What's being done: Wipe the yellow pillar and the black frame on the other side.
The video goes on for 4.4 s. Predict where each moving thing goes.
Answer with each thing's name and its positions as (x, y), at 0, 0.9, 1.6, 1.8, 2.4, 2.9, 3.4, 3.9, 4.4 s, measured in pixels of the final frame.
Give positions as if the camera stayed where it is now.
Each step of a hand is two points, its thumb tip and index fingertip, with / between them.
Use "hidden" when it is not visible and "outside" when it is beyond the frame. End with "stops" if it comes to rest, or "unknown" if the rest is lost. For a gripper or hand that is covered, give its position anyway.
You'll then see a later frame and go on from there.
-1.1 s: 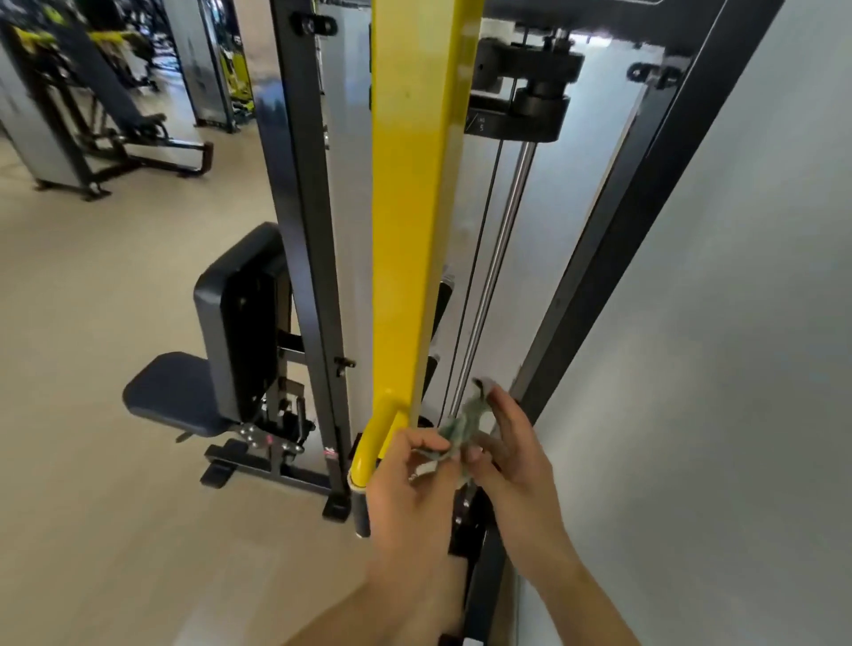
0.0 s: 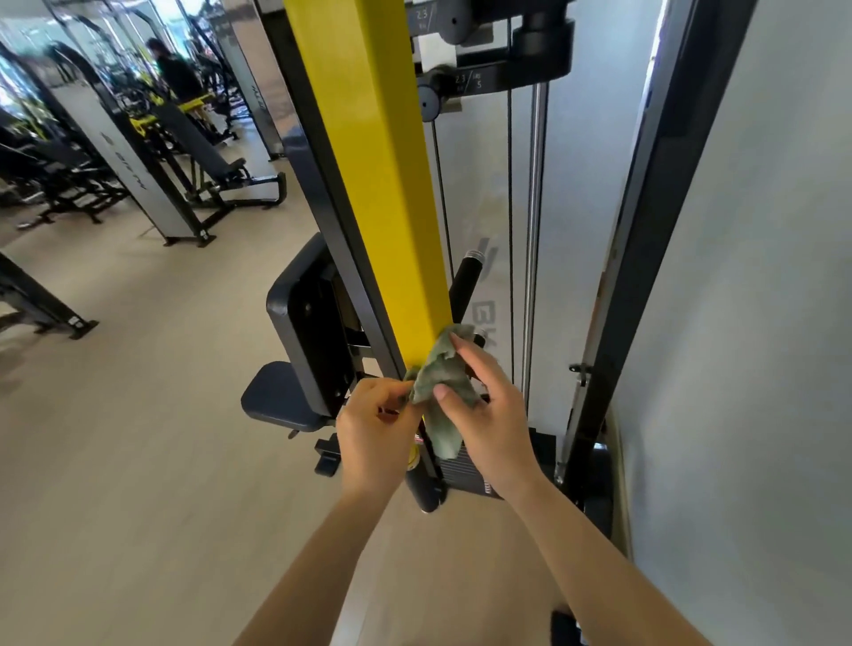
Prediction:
green cleaning cloth: (443, 386) (468, 448) (456, 447) (457, 445) (466, 449) (472, 410) (395, 426) (158, 548) (51, 567)
yellow machine arm with black handles: (375, 193) (408, 277) (406, 244) (402, 238) (402, 251) (409, 271) (377, 263) (305, 394) (305, 394)
left hand: (419, 396)/(421, 390) (418, 439)/(407, 401) (426, 437)/(418, 404) (424, 433)/(416, 399) (425, 432)/(418, 396) (420, 431)/(411, 395) (333, 467)/(339, 440) (142, 537)/(140, 539) (66, 559)/(49, 559)
right hand: (439, 389)/(450, 340) (482, 431)/(476, 427) (471, 412)/(458, 409) (476, 418)/(462, 417) (477, 425)/(474, 423) (482, 407)/(473, 396) (372, 468)/(383, 450) (187, 526)/(182, 514) (64, 549)/(50, 552)

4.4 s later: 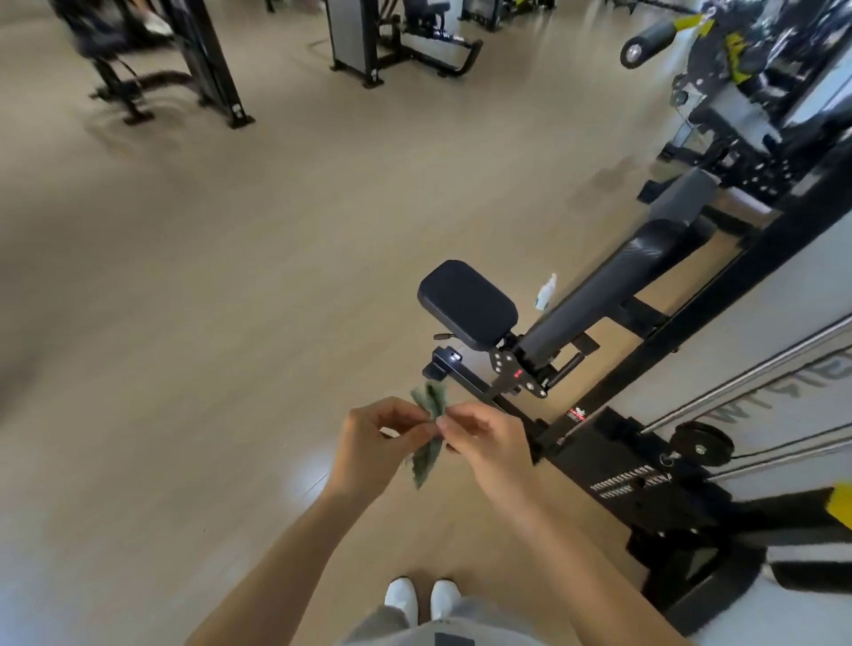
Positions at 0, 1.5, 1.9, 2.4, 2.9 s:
green cleaning cloth: (427, 433) (320, 192) (391, 156) (495, 156) (584, 211)
left hand: (432, 429)/(429, 425) (309, 183)/(311, 183) (384, 142)/(381, 145) (499, 146)/(500, 144) (587, 197)/(588, 199)
right hand: (441, 422)/(437, 421) (342, 203)/(338, 194) (403, 171)/(402, 167) (503, 168)/(504, 166) (579, 228)/(580, 223)

